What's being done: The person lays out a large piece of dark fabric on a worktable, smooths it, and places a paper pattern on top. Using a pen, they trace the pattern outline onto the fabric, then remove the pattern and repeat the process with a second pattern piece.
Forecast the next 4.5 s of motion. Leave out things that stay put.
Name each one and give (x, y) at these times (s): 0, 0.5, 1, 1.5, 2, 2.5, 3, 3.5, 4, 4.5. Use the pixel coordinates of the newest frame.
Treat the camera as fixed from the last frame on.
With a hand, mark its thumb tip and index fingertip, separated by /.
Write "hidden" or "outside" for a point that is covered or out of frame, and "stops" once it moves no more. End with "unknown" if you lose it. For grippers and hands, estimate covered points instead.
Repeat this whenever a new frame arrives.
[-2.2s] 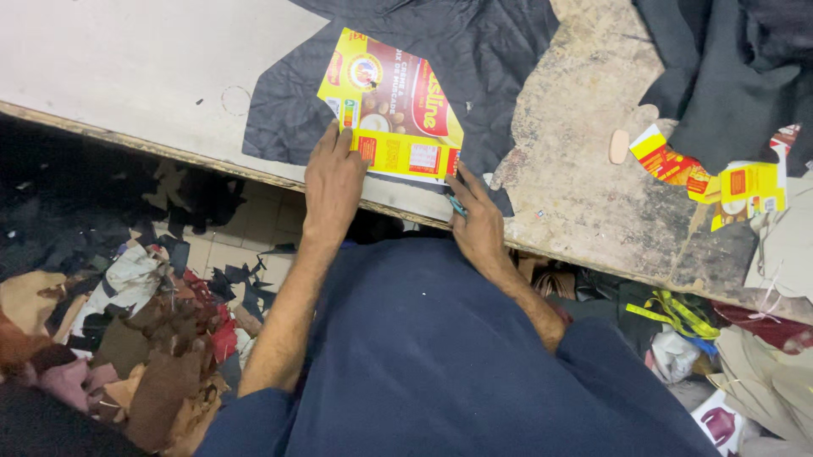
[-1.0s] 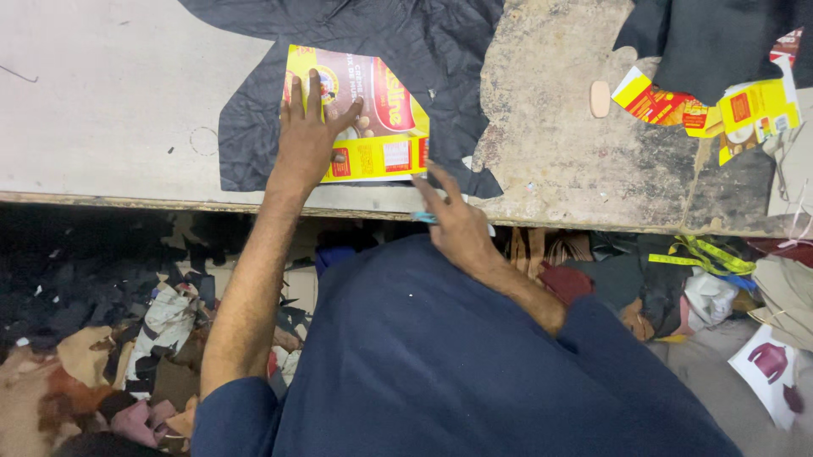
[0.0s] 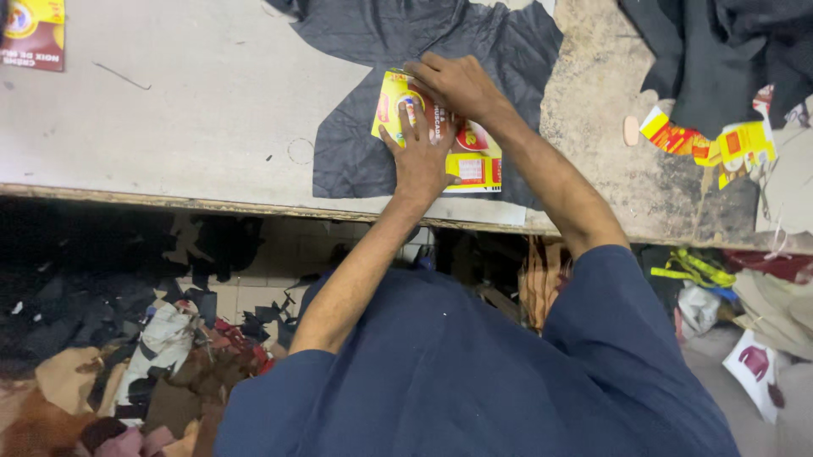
polygonal cardboard pattern, yellow print with white back: (438, 133) (432, 127) (424, 124) (429, 126) (504, 130) (503, 121) (460, 126) (438, 119) (433, 121) (429, 121)
teal pen-like cutter: (475, 134) (407, 57) (422, 47) (494, 188) (566, 143) (594, 132) (544, 162) (513, 143) (501, 133) (497, 131)
left hand: (457, 180)/(453, 118) (448, 170)/(455, 106) (443, 168)/(439, 99) (436, 166)/(399, 122) (480, 153)/(479, 138) (425, 181)/(402, 160) (431, 215)/(431, 202) (407, 183)/(402, 174) stops
right hand: (411, 86)/(408, 67) (403, 65)/(395, 43) (421, 52)/(414, 33) (491, 194)/(493, 168) (540, 138)/(558, 108) (564, 133)/(593, 101) (517, 156)/(532, 151) (486, 155)/(506, 141) (483, 152)/(492, 115) (478, 151)/(487, 114)

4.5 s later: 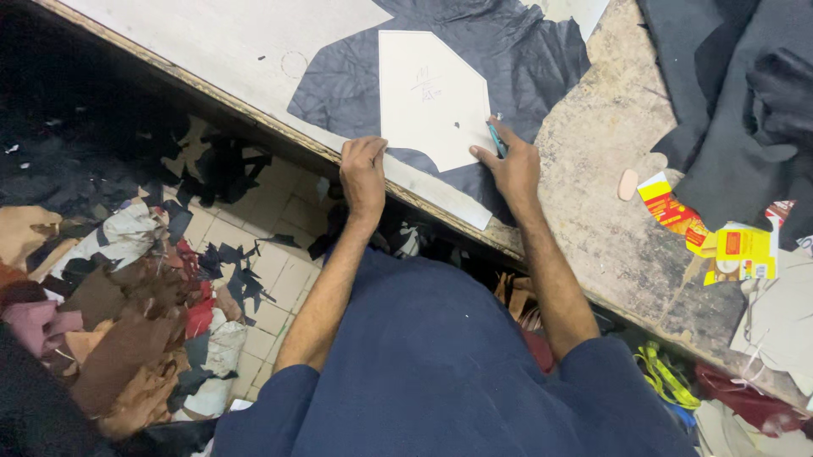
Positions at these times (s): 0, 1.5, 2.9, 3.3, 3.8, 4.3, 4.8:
teal pen-like cutter: (497, 140) (492, 144) (493, 97) (505, 185) (511, 170) (518, 155) (582, 135)
left hand: (382, 149)/(383, 141) (392, 141)/(461, 98) (458, 167)/(474, 99) (458, 170)/(474, 100) (442, 168)/(476, 98) stops
right hand: (471, 152)/(493, 120) (471, 156)/(494, 122) (487, 100)/(491, 83) (498, 178)/(501, 162) (475, 178)/(467, 168) (472, 180)/(459, 171) (536, 165)/(522, 154)

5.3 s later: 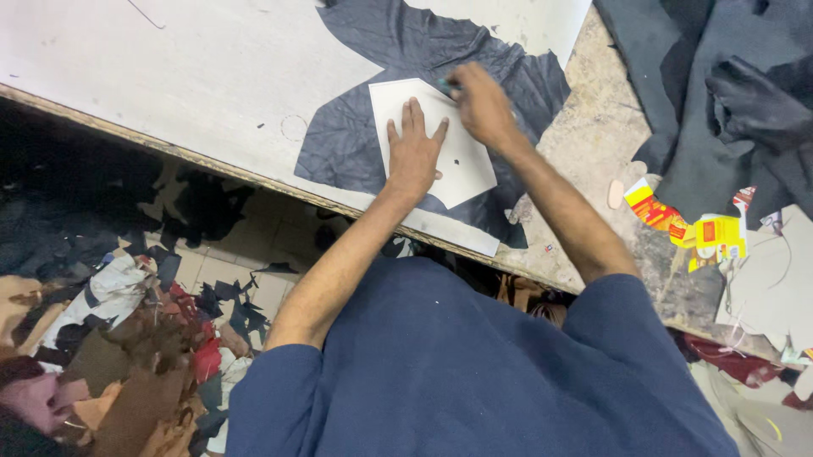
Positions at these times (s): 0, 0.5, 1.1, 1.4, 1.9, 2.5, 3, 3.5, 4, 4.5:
polygonal cardboard pattern, yellow print with white back: (432, 140) (439, 157) (433, 145) (427, 145) (422, 141) (439, 138) (441, 142) (440, 145) (436, 127) (435, 122)
teal pen-like cutter: (450, 86) (439, 71) (503, 84) (487, 109) (448, 119) (396, 133) (379, 104) (403, 210) hidden hidden
left hand: (437, 176)/(444, 119) (440, 182)/(434, 142) (440, 181)/(444, 120) (435, 181)/(436, 124) (429, 178)/(437, 114) (388, 96)/(419, 93) (395, 95)/(425, 99) (410, 115)/(414, 102) (394, 169)/(422, 101) (385, 165)/(424, 91)
right hand: (459, 88)/(453, 75) (382, 91)/(371, 78) (450, 89)/(438, 79) (435, 90)/(427, 77) (492, 137)/(481, 122) (392, 139)/(393, 120) (376, 113)/(374, 100) (408, 220)/(404, 206) (413, 191)/(404, 183) (443, 190)/(432, 181)

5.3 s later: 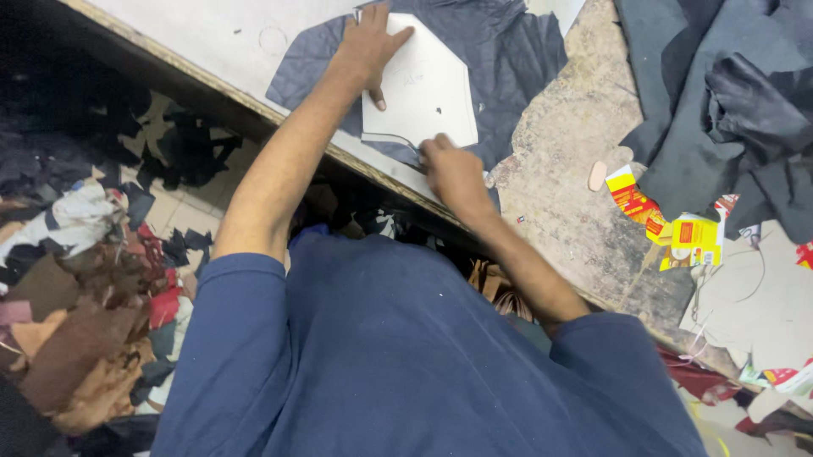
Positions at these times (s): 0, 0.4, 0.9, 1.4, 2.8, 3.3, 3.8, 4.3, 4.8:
polygonal cardboard pattern, yellow print with white back: (418, 86) (419, 91) (415, 70) outside hidden hidden hidden hidden hidden
teal pen-like cutter: (420, 157) (478, 131) (503, 154) (502, 159) (467, 266) (592, 266) (687, 267) (631, 296) (580, 323)
polygonal black leather panel: hidden hidden (381, 112) outside hidden hidden hidden hidden hidden
large dark grey leather hide: (730, 114) (730, 114) (730, 114) (730, 114) (730, 114) (730, 114) (730, 114) (730, 114) (715, 96)
small squarish yellow cardboard pattern: (695, 240) (695, 240) (695, 240) (695, 240) (695, 240) (695, 240) (688, 240) (635, 301) (653, 282)
left hand: (378, 109)/(414, 24) (393, 53)/outside (409, 18)/(426, 9) outside (320, 309)/(308, 299) (467, 328)/(451, 320) (521, 313)/(559, 337) (602, 160)/(619, 166) (682, 135)/(693, 129)
right hand: (430, 165)/(428, 158) (455, 141)/(480, 115) (477, 150)/(502, 134) (478, 155)/(505, 140) (460, 264)/(469, 269) (588, 261)/(604, 264) (679, 225)/(718, 260) (608, 318)/(605, 317) (636, 313)/(622, 303)

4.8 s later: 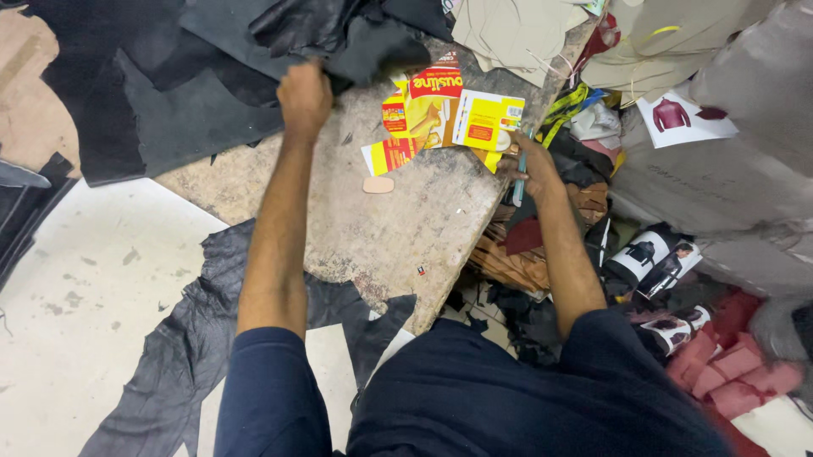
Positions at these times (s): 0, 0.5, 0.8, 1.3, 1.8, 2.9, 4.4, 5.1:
teal pen-like cutter: (520, 180) (442, 142) (453, 123) (412, 173) (357, 226) (327, 180) stops
irregular wrinkled black leather piece: (216, 298) (216, 298) (216, 298) (216, 298) (233, 301) (198, 324) (199, 319) (197, 330)
large dark grey leather hide: (286, 44) (209, 60) (207, 103) (207, 103) (207, 103) (123, 104) (153, 193) (153, 193)
small squarish yellow cardboard pattern: (486, 123) (386, 123) (307, 159) (280, 184) (273, 185) stops
curved red and yellow cardboard pattern: (422, 112) (422, 112) (415, 98) (381, 125) (366, 132) stops
left hand: (326, 67)/(320, 53) (173, 18)/(161, 35) (150, 80)/(84, 45) (310, 240)/(293, 203) (147, 429)/(95, 453) (103, 442)/outside outside outside
right hand: (515, 126)/(502, 131) (421, 134)/(422, 110) (437, 118)/(437, 103) (421, 178)/(389, 157) (371, 224)/(341, 211) (160, 108)/(141, 107) (293, 323)/(237, 282) outside/(106, 448)

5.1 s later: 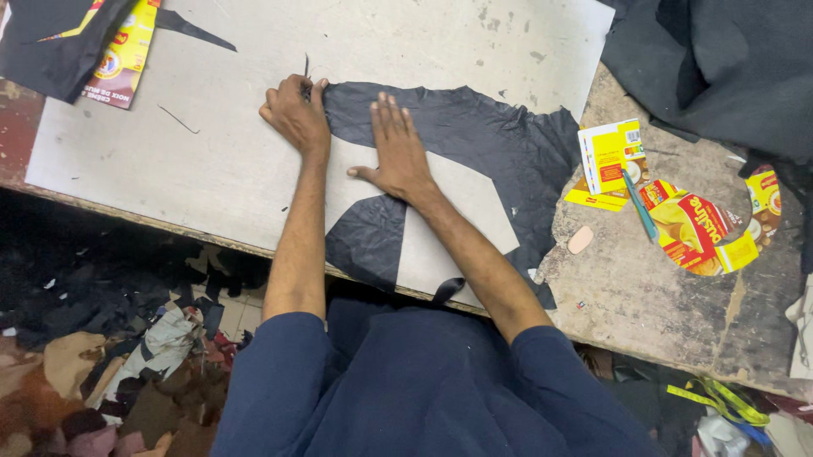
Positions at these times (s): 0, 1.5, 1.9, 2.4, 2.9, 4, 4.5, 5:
teal pen-like cutter: (640, 206) (640, 206) (640, 206) (640, 206) (640, 206) (625, 206) (635, 202) (354, 140)
irregular wrinkled black leather piece: (470, 133) (504, 144) stops
white pattern with one rounded end: hidden outside (409, 138) (399, 120) (397, 124) (402, 123) (408, 128) (418, 133)
left hand: (323, 72)/(306, 76) (112, 46)/outside (360, 113)/(356, 82) (361, 146)/(358, 130) (359, 145)/(355, 127) (372, 127)/(437, 116) (379, 110)/(436, 122) (399, 126)/(440, 129)
right hand: (337, 171)/(374, 94) (370, 227)/(388, 200) (449, 150)/(478, 123) (431, 128)/(454, 95) (448, 153)/(458, 129) (628, 225)/(634, 210) (632, 217)/(647, 198) (368, 148)/(361, 137)

